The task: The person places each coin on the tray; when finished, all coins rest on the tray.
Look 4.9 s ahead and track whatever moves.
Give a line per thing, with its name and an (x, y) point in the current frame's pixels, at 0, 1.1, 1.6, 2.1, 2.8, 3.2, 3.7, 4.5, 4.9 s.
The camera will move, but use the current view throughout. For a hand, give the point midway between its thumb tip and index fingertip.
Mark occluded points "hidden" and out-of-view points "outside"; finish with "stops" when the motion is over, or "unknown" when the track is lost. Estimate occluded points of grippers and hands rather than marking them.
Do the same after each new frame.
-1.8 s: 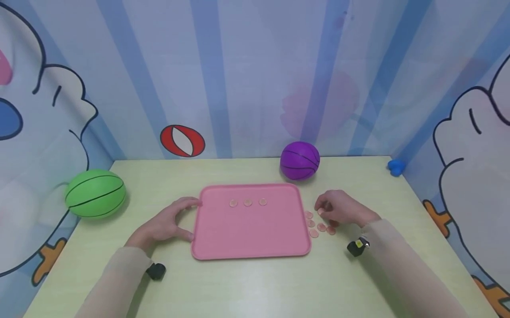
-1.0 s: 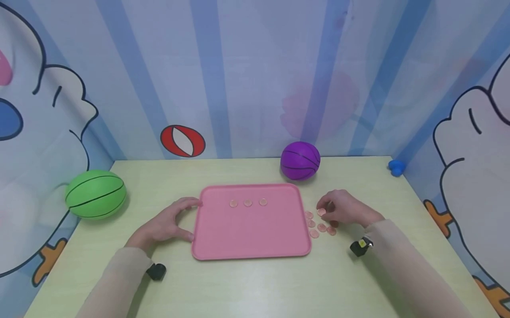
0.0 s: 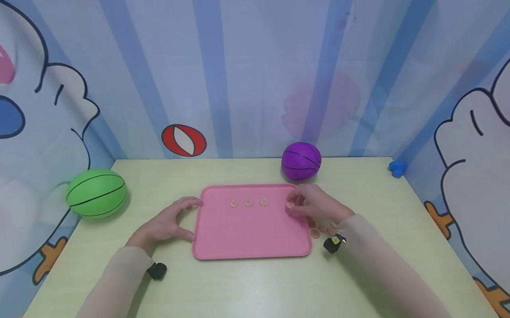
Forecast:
copper coin: (290, 205) (240, 212) (237, 215) stops
right hand: (284, 203) (240, 209) (238, 211) (236, 211) (244, 207) (270, 206) (298, 202) (304, 211) (307, 209)

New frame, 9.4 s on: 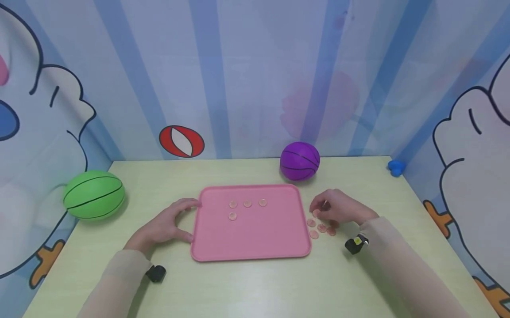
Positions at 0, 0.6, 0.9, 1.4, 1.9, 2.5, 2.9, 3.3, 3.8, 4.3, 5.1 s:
copper coin: (316, 212) (315, 208) (303, 203) (276, 205) (253, 211) (249, 214) stops
right hand: (309, 210) (308, 206) (296, 203) (272, 205) (252, 208) (248, 212) (248, 211) (248, 211) (265, 204) (290, 202) (303, 217)

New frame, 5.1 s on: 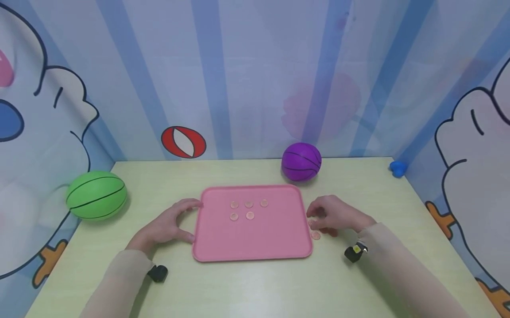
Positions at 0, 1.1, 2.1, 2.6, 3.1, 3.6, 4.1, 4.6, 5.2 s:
copper coin: (313, 222) (315, 219) (315, 216) (317, 214) (317, 214) (315, 210) (289, 208) (271, 211) (266, 215)
right hand: (304, 217) (307, 215) (308, 214) (310, 212) (309, 212) (307, 209) (283, 206) (267, 208) (265, 212)

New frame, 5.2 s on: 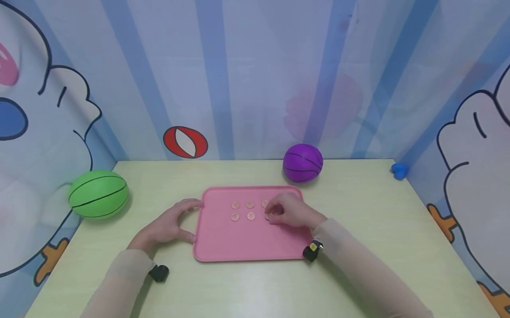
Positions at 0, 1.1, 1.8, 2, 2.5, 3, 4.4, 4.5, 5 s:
right hand: (266, 212) (265, 212) (276, 207) (288, 204) (316, 215) (327, 220) stops

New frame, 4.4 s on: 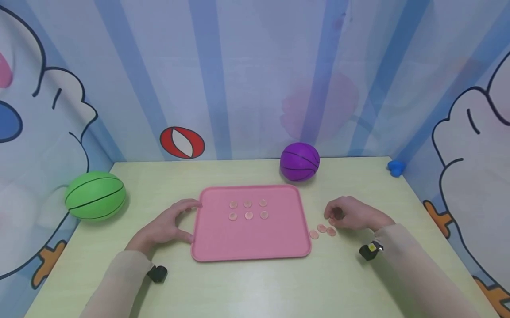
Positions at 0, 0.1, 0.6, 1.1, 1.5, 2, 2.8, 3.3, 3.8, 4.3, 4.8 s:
copper coin: (332, 222) (333, 222) (332, 221) (332, 219) (332, 219) (332, 219) (331, 218) (331, 218) (325, 210) (302, 207) (266, 213)
right hand: (322, 216) (323, 216) (323, 217) (323, 216) (324, 216) (323, 215) (323, 214) (322, 214) (316, 207) (295, 204) (263, 212)

